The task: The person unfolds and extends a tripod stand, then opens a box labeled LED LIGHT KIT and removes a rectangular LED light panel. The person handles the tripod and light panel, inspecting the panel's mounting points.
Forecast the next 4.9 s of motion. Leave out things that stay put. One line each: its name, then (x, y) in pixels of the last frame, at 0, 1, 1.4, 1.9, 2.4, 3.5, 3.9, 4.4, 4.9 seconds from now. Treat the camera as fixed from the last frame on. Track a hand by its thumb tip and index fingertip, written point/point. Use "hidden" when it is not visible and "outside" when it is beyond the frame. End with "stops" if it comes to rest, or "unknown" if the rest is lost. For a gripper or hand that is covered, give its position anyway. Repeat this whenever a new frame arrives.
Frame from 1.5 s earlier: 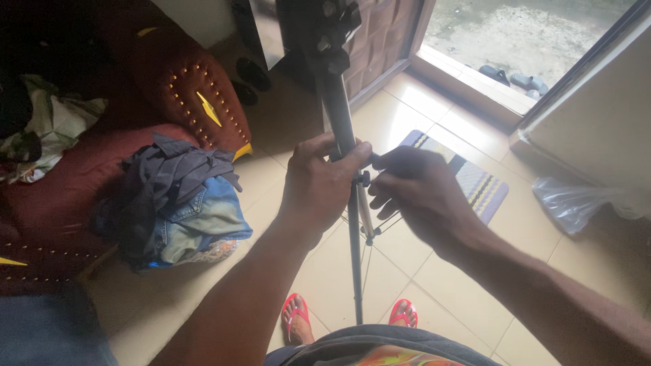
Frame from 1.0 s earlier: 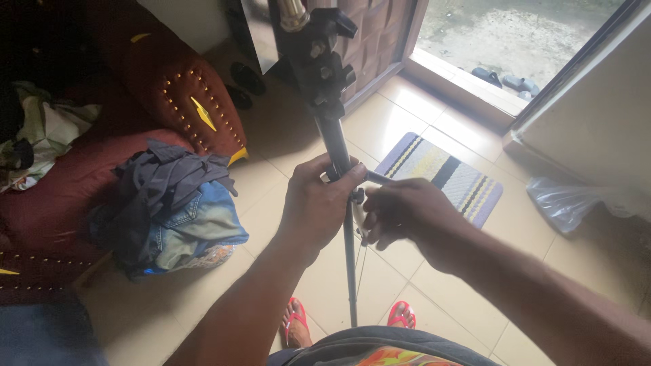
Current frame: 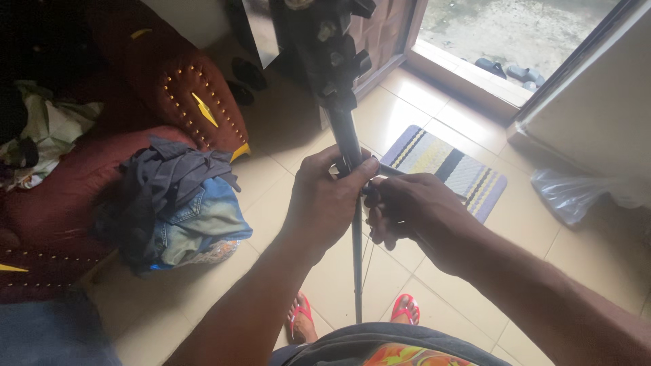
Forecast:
black tripod light stand: (353, 165) (361, 177) (355, 173) (356, 179) (348, 177) (339, 168) stops
left hand: (374, 162)/(378, 164) (383, 174)/(383, 179) (376, 171)/(378, 173) (375, 181)/(377, 180) (366, 172)/(373, 178) (350, 159)/(357, 163) (356, 160)/(363, 164) (350, 162)/(356, 164) (349, 164)/(357, 168)
right hand: (379, 190)/(375, 211) (379, 199)/(377, 223) (366, 211)/(370, 183) (373, 201)/(367, 218) (366, 221)/(365, 194) (361, 209)/(357, 176) (362, 209)/(366, 193) (367, 201)/(361, 194) (361, 173)/(354, 205)

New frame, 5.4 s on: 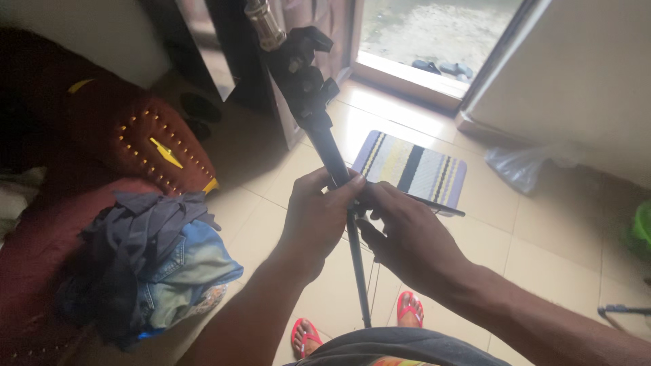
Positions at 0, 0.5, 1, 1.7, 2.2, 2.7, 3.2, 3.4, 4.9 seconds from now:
black tripod light stand: (343, 183) (361, 190) (376, 200) (360, 193) (322, 195) (339, 200) (358, 203) (361, 211) (372, 216)
left hand: (359, 179)/(366, 186) (377, 190)/(383, 195) (393, 198)/(395, 201) (371, 182)/(374, 186) (326, 177)/(330, 187) (357, 185)/(357, 199) (370, 198)/(375, 183) (372, 204)/(381, 192) (382, 201)/(390, 198)
right hand: (361, 225)/(358, 198) (371, 216)/(370, 223) (393, 213)/(396, 236) (406, 203)/(400, 224) (398, 188)/(386, 190) (390, 154)/(367, 150) (382, 176)/(369, 180) (378, 189)/(368, 190) (393, 180)/(387, 190)

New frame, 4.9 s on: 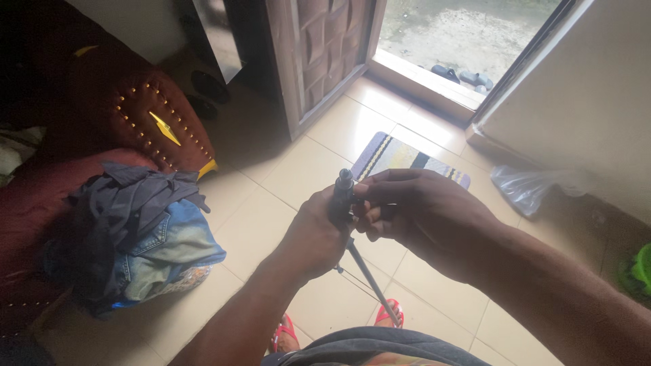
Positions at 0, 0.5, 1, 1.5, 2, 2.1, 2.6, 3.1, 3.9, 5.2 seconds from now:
left hand: (356, 208)/(366, 205) (359, 211)/(356, 207) (358, 212)/(365, 208) (361, 217)/(362, 211) (360, 219)/(361, 210) (358, 213)/(366, 209) (355, 216)/(361, 216) (351, 214)/(366, 205) (365, 219)/(366, 219) (361, 229)/(363, 220)
right hand: (365, 187)/(359, 197) (358, 206)/(363, 190) (367, 202)/(362, 200) (371, 195)/(365, 194) (362, 206)/(365, 200) (371, 188)/(358, 212) (354, 208)/(348, 190) (375, 196)/(358, 205) (358, 198)/(353, 195) (379, 149)/(379, 147)

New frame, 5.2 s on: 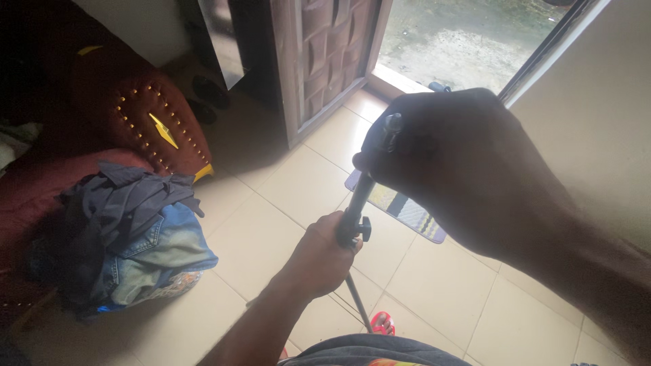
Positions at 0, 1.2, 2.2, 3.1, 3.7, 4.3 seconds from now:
black tripod light stand: (348, 232) (318, 249) (318, 254) (317, 258) (315, 258) (313, 263)
left hand: (360, 238)/(362, 229) (332, 261)/(326, 254) (321, 266)/(319, 250) (323, 261)/(320, 256) (324, 264)/(321, 263) (325, 271)/(317, 263)
right hand: (385, 160)/(383, 158) (343, 175)/(351, 187) (339, 166)/(352, 168) (340, 167)/(349, 166) (350, 142)/(362, 146) (362, 118)/(372, 110)

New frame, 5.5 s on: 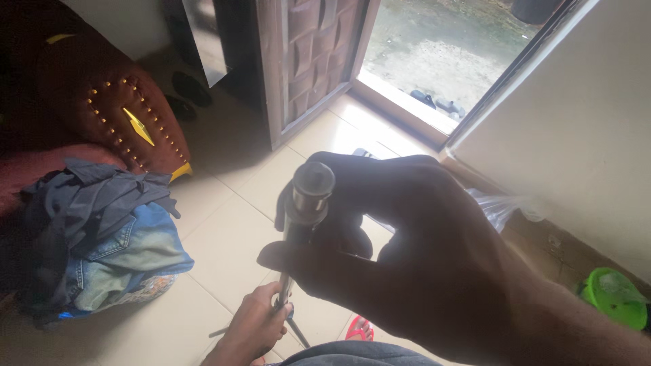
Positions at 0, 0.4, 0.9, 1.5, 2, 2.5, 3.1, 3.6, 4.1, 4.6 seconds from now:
black tripod light stand: (283, 295) (284, 295) (284, 287) (280, 282) (275, 281) (290, 266) (303, 271) (312, 276) stops
left hand: (289, 306)/(287, 298) (290, 300)/(287, 287) (294, 290)/(290, 277) (290, 284)/(286, 272) (285, 280)/(284, 273) (297, 262)/(294, 257) (316, 264)/(315, 263) (325, 276)/(322, 272) stops
right hand: (284, 266)/(297, 245) (286, 240)/(306, 228) (286, 237)/(320, 223) (290, 239)/(306, 219) (322, 224)/(313, 209) (304, 284)/(300, 286) (322, 268)/(317, 293) (331, 281)/(328, 292) (327, 288)/(329, 295) (326, 286)/(327, 291)

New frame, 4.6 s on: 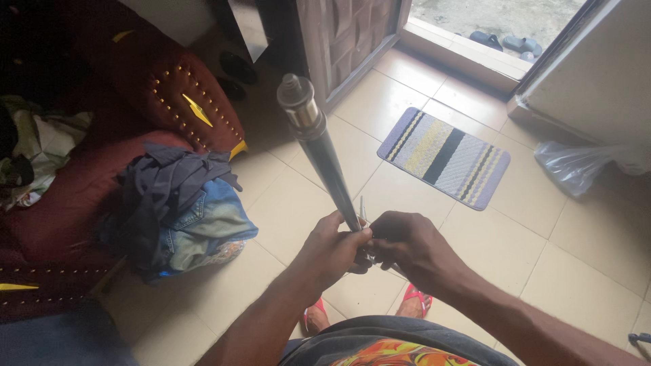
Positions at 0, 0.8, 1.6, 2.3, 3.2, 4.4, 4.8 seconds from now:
black tripod light stand: (357, 232) (351, 222) (345, 226) (355, 221) (354, 223) (362, 208) (364, 207)
left hand: (369, 230)/(367, 228) (359, 204)/(365, 223) (340, 197)/(362, 229) (357, 199)/(377, 227) (365, 230)/(370, 215) (367, 212)/(363, 188) (377, 196)/(376, 190)
right hand: (369, 241)/(371, 246) (367, 226)/(371, 243) (367, 237)/(367, 238) (367, 220)/(376, 252) (360, 230)/(352, 208) (361, 193)/(362, 195) (364, 189)/(361, 169)

